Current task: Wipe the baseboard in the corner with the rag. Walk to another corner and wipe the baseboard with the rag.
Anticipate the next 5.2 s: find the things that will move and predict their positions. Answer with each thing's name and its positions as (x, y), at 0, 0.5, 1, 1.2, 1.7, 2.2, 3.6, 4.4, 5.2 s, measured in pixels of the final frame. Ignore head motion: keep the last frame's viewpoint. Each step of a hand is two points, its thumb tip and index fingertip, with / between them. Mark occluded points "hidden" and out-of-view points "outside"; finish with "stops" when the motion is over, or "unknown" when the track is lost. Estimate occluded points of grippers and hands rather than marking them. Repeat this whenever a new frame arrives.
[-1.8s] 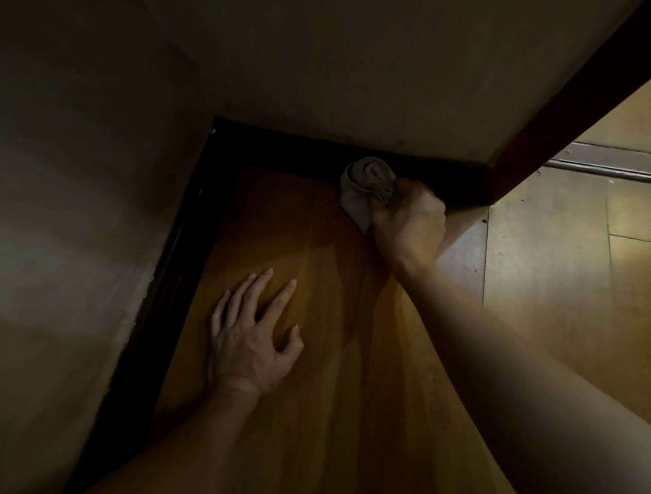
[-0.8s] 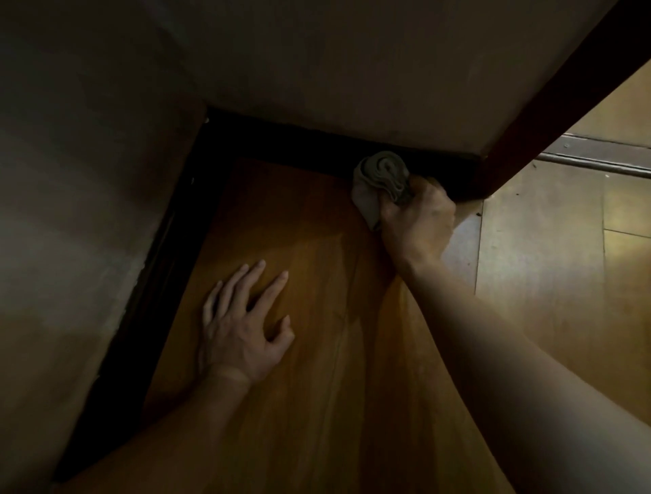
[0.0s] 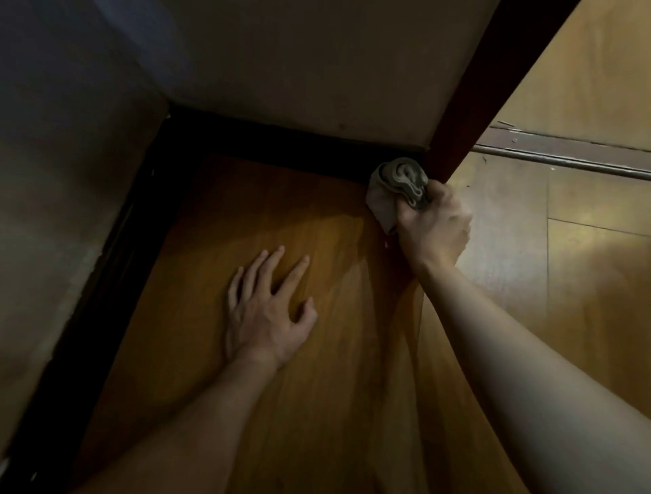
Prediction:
folded grey rag: (396, 189) (378, 185) (406, 191) (375, 183) (374, 185) (373, 183) hidden hidden hidden
right hand: (403, 190)/(416, 184) (383, 187)/(394, 182) (414, 193)/(422, 187) (379, 182)/(392, 183) (384, 185)/(394, 184) (377, 184)/(393, 185) unknown

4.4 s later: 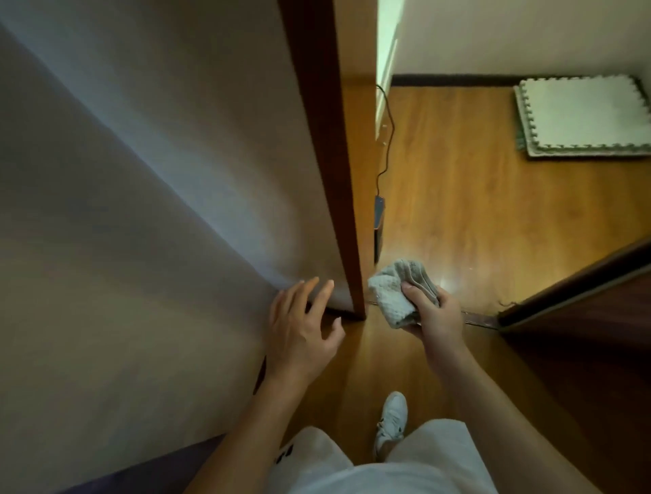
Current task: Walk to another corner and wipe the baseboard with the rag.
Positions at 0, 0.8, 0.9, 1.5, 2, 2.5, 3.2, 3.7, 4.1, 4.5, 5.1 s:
folded grey rag: (401, 291) (527, 307) (537, 319) outside outside outside outside hidden hidden hidden outside
left hand: (336, 320)/(326, 284) (450, 278)/(467, 255) (463, 283)/(484, 261) (609, 352)/(641, 336) outside outside outside outside outside outside outside
right hand: (402, 286)/(406, 284) (534, 305)/(544, 308) (546, 317)/(559, 322) outside outside outside outside unknown

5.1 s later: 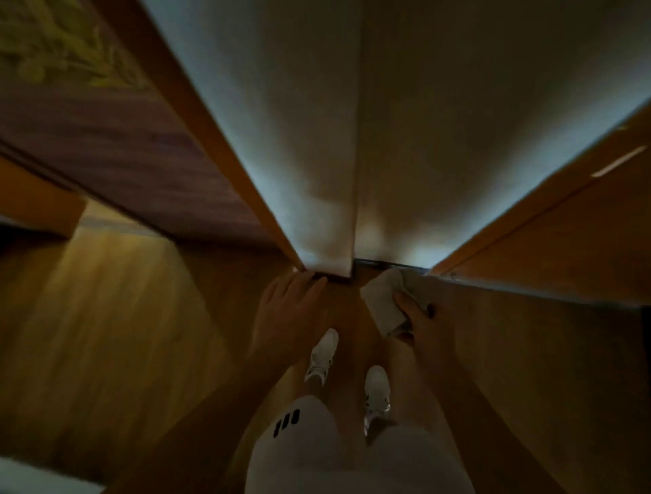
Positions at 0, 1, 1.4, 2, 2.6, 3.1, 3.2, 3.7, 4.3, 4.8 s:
folded grey rag: (393, 300) (325, 303) (320, 292) (317, 285) (316, 285) (320, 286) (318, 285) (316, 285) (317, 286) (326, 287)
left hand: (324, 312)/(320, 280) (313, 335)/(305, 320) (313, 325)/(308, 312) (313, 326)/(308, 314) (294, 328)/(291, 315) stops
right hand: (399, 293)/(396, 302) (323, 301)/(328, 300) (320, 292)/(324, 294) (319, 285)/(324, 290) (318, 285)/(322, 289) (322, 285)/(326, 291) (321, 285)/(325, 290) (318, 285)/(323, 290) (319, 285)/(324, 290) (327, 287)/(332, 290)

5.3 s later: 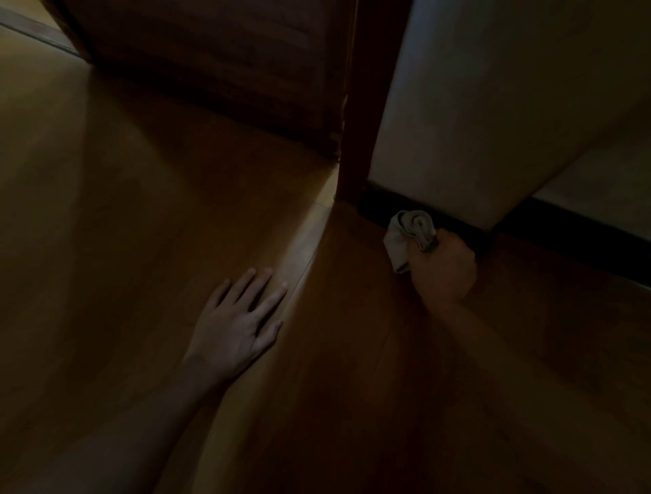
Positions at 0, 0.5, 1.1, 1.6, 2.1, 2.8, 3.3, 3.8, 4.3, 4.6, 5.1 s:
folded grey rag: (409, 237) (431, 247) (436, 250) (421, 242) (438, 250) (437, 249) (460, 260) (495, 278) (515, 255) (503, 256) (511, 241)
left hand: (277, 322)/(278, 287) (280, 321)/(279, 287) (280, 321)/(280, 285) (292, 319)/(292, 279) (311, 325)/(311, 284) (312, 324)/(311, 284) (312, 326)/(313, 282) (365, 345)/(362, 303) (418, 377)/(417, 335) (425, 377)/(422, 330) (436, 374)/(427, 328)
right hand: (416, 239)/(425, 257) (438, 250)/(446, 263) (443, 252)/(452, 267) (426, 245)/(437, 256) (443, 253)/(454, 267) (445, 251)/(454, 262) (469, 264)/(479, 274) (499, 282)/(513, 294) (521, 256)/(525, 275) (503, 262)/(506, 270) (508, 242)/(508, 244)

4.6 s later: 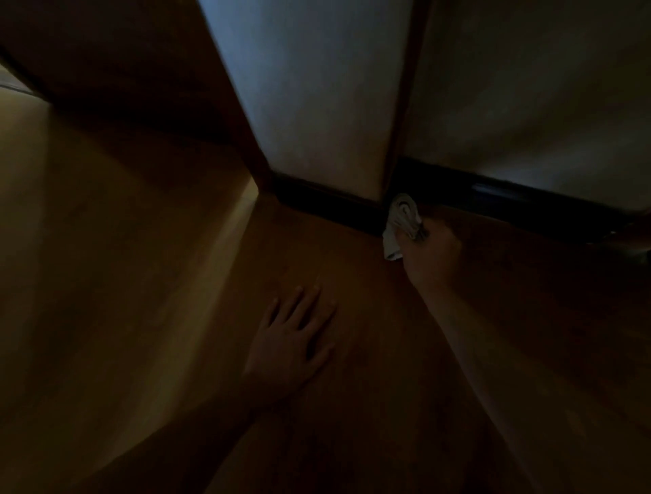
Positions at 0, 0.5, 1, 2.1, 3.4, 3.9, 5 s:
folded grey rag: (402, 224) (410, 209) (412, 203) (425, 200) (455, 208) (465, 211) (472, 214)
left hand: (332, 344)/(332, 302) (338, 340)/(334, 299) (339, 340)/(335, 299) (359, 328)/(354, 286) (366, 325)/(361, 281) (366, 323)/(359, 283) (436, 348)/(412, 303)
right hand: (401, 229)/(407, 237) (406, 210)/(409, 212) (408, 205)/(411, 212) (439, 201)/(437, 216) (468, 210)/(465, 219) (481, 214)/(477, 225) (482, 212)/(488, 216)

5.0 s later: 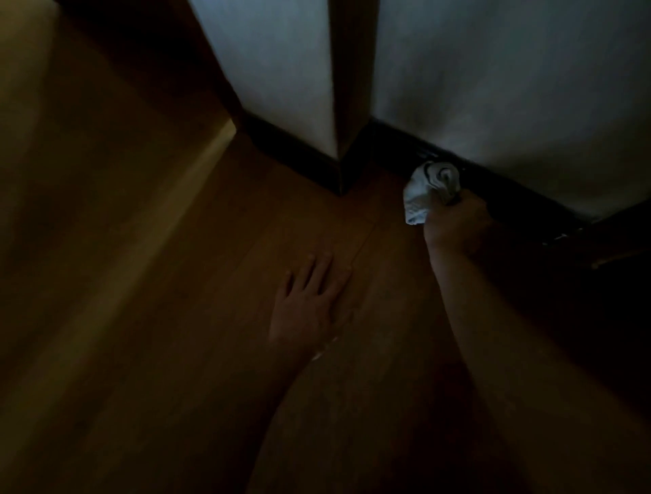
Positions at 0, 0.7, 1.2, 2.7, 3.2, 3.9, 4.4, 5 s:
folded grey rag: (430, 189) (439, 194) (475, 212) (510, 233) (499, 224) (500, 226) (548, 249) (513, 231)
left hand: (356, 308)/(348, 263) (354, 311)/(345, 268) (352, 312)/(345, 270) (352, 312)/(345, 273) (378, 311)/(372, 274) stops
right hand: (438, 188)/(447, 195) (443, 192)/(456, 198) (484, 215)/(488, 226) (521, 232)/(524, 247) (509, 225)/(513, 240) (511, 222)/(517, 235) (560, 246)/(558, 267) (523, 230)/(526, 245)

